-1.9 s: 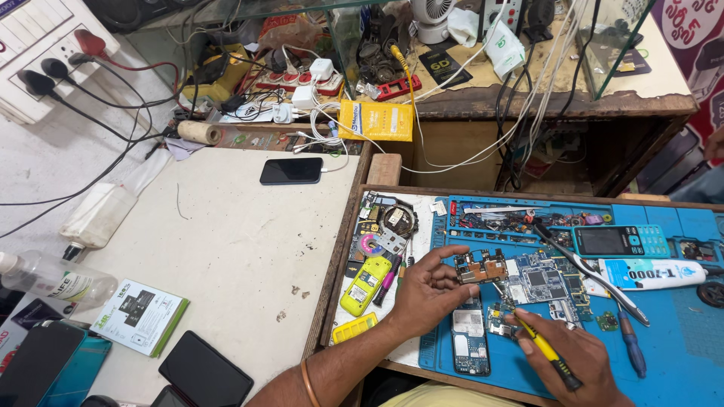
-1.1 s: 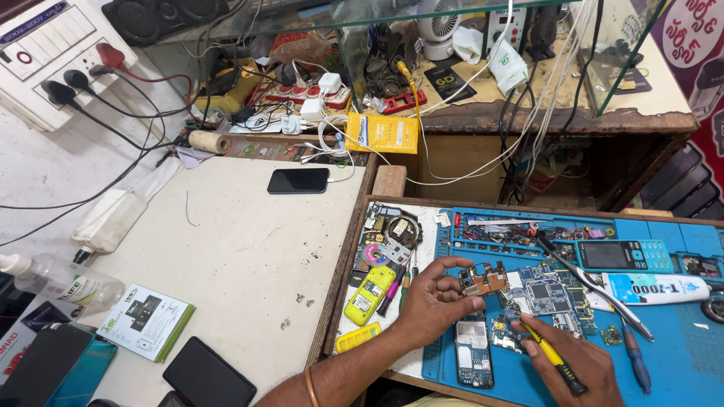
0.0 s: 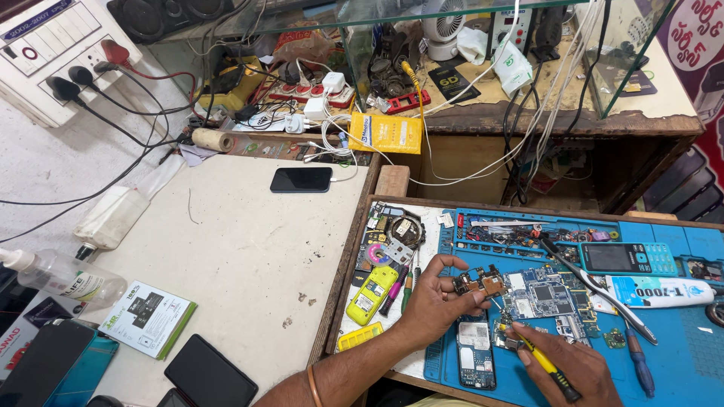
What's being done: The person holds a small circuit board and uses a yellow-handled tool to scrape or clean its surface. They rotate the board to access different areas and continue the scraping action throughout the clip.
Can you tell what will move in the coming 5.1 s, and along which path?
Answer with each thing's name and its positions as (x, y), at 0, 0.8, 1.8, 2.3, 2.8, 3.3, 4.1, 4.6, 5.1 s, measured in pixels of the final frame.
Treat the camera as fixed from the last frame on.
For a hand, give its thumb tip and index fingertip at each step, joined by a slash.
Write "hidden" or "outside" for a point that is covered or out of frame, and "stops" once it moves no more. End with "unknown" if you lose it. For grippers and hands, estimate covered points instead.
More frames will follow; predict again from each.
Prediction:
small copper-colored circuit board: (480, 284) (483, 282) (486, 281) (485, 283) (490, 280) (490, 279) outside stops
opened phone with exposed blue board: (475, 352) (475, 352) (475, 352) (475, 352) (475, 352) (475, 352) (475, 352) (493, 328) (499, 327)
left hand: (478, 293)/(469, 268) (478, 295)/(469, 279) (481, 296)/(470, 282) (481, 298)/(472, 283) (480, 296)/(469, 282) (482, 299)/(475, 273) (480, 296)/(479, 256) (492, 343)/(480, 292) (500, 357)/(485, 292)
right hand: (526, 358)/(519, 324) (526, 357)/(523, 322) (525, 357)/(522, 323) (519, 358)/(515, 325) (528, 360)/(524, 325) (529, 362)/(524, 326) (523, 353)/(523, 342) (528, 351)/(523, 339) (532, 350)/(529, 338)

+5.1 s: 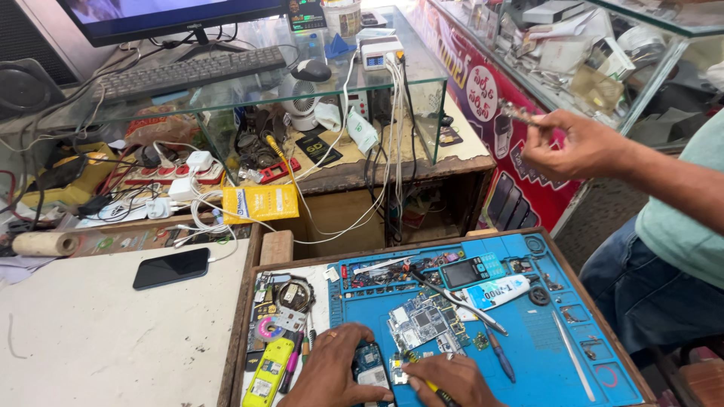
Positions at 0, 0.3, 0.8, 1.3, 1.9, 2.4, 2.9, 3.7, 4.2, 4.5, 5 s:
yellow and black handled tool: (431, 386) (432, 379) (433, 375) (436, 370) (438, 365) (441, 366) (442, 363) (438, 372) (436, 380) (439, 372) (433, 374)
opened phone with exposed blue board: (370, 373) (378, 381) (379, 359) (391, 347) (397, 340) (397, 345) (390, 337) (375, 333) (384, 344) (389, 348) (391, 347)
left hand: (389, 398)/(368, 338) (379, 363)/(373, 336) (364, 346)/(356, 320) (380, 354)/(367, 306) (390, 362)/(387, 350) (396, 368)/(392, 364) (391, 358)/(396, 342) (375, 346)/(380, 329) (381, 352)/(389, 337) (386, 358)/(392, 343) (386, 358)/(393, 341)
right hand: (415, 380)/(410, 370) (416, 383)/(411, 361) (412, 392)/(409, 363) (417, 380)/(416, 372) (418, 367)/(417, 366) (421, 374)/(418, 371) (426, 369)/(415, 365) (424, 373)/(415, 356) (423, 382)/(418, 361) (425, 374)/(421, 350) (424, 377)/(417, 354)

